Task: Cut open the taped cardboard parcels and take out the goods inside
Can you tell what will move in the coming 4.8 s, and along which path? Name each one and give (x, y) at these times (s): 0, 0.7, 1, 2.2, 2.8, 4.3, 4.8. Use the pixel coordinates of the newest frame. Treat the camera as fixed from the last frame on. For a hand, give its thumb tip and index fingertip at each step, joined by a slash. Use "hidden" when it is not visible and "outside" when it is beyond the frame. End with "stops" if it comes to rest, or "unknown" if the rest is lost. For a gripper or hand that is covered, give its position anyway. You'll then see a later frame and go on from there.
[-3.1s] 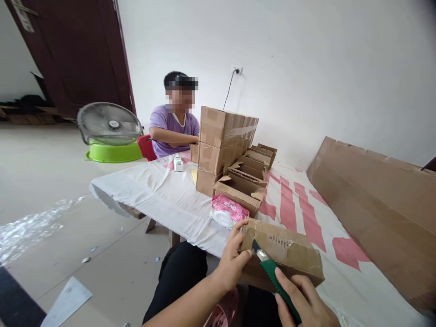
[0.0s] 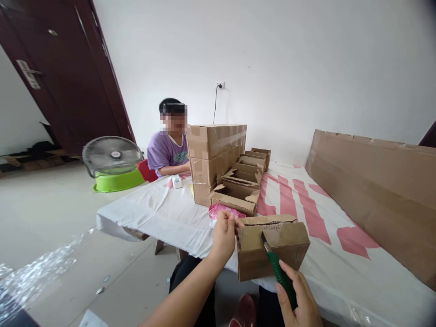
small taped cardboard parcel: (272, 247) (272, 247) (272, 247) (272, 247) (272, 247) (276, 259) (281, 268)
green utility knife: (278, 269) (312, 301) (329, 318) (310, 312) (345, 297) (362, 287) (337, 264)
strip of clear packing tape: (235, 223) (275, 296) (276, 296) (291, 319) hidden hidden hidden
left hand: (234, 214)/(234, 221) (272, 297)/(272, 303) (272, 303)/(272, 299) (282, 325)/outside (280, 325)/outside (247, 277)/(255, 269) (245, 283)/(254, 279)

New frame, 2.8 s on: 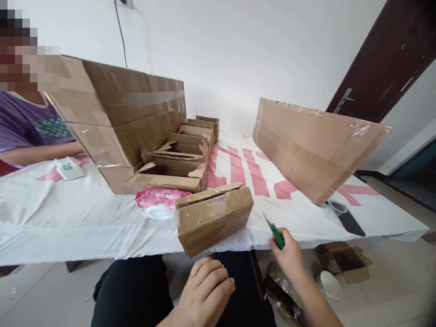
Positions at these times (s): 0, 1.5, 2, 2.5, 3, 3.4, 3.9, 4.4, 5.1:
small taped cardboard parcel: (214, 218) (220, 230) (224, 237) (222, 234) (230, 227) (231, 220) (229, 217) (228, 218) (230, 225)
green utility knife: (276, 233) (287, 220) (274, 211) hidden hidden hidden hidden hidden hidden
pink and white wipes pack: (161, 203) (161, 203) (161, 203) (161, 203) (161, 203) (166, 203) (180, 184) (180, 182) (161, 192)
left hand: (226, 284)/(233, 286) (190, 259)/(198, 248) (186, 267)/(197, 260) (185, 264)/(196, 257) (187, 250)/(197, 238) (177, 217)/(164, 196) (189, 194)/(179, 177) (190, 192)/(176, 178) (182, 239)/(196, 199)
right hand: (272, 241)/(272, 239) (281, 222)/(285, 220) (273, 210)/(275, 204) (243, 229)/(234, 231) (243, 222)/(239, 226) (242, 209)/(238, 213) (240, 210)/(237, 215) (242, 220)/(236, 220) (237, 225)/(231, 220)

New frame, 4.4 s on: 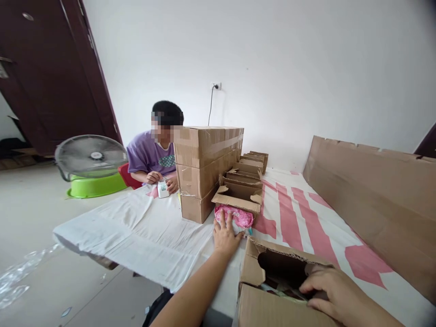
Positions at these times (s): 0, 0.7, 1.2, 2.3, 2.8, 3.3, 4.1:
small taped cardboard parcel: (287, 289) (287, 288) (286, 285) (255, 259) (229, 233) stops
pink and white wipes pack: (234, 219) (228, 236) (228, 236) (228, 236) hidden hidden hidden
white and yellow plastic pouch: (281, 290) (285, 291) (286, 287) (271, 241) (281, 197) (275, 187) (260, 298)
left hand: (240, 231)/(230, 213) (238, 304)/(250, 247) outside/(247, 251) (225, 310)/(226, 239) (214, 190)/(213, 182) (265, 192)/(263, 187) outside/(233, 295)
right hand: (308, 301)/(299, 298) (304, 310)/(292, 296) (302, 295)/(296, 292) (293, 236)/(295, 234) (298, 190)/(300, 191) (299, 199)/(309, 181) (268, 311)/(272, 280)

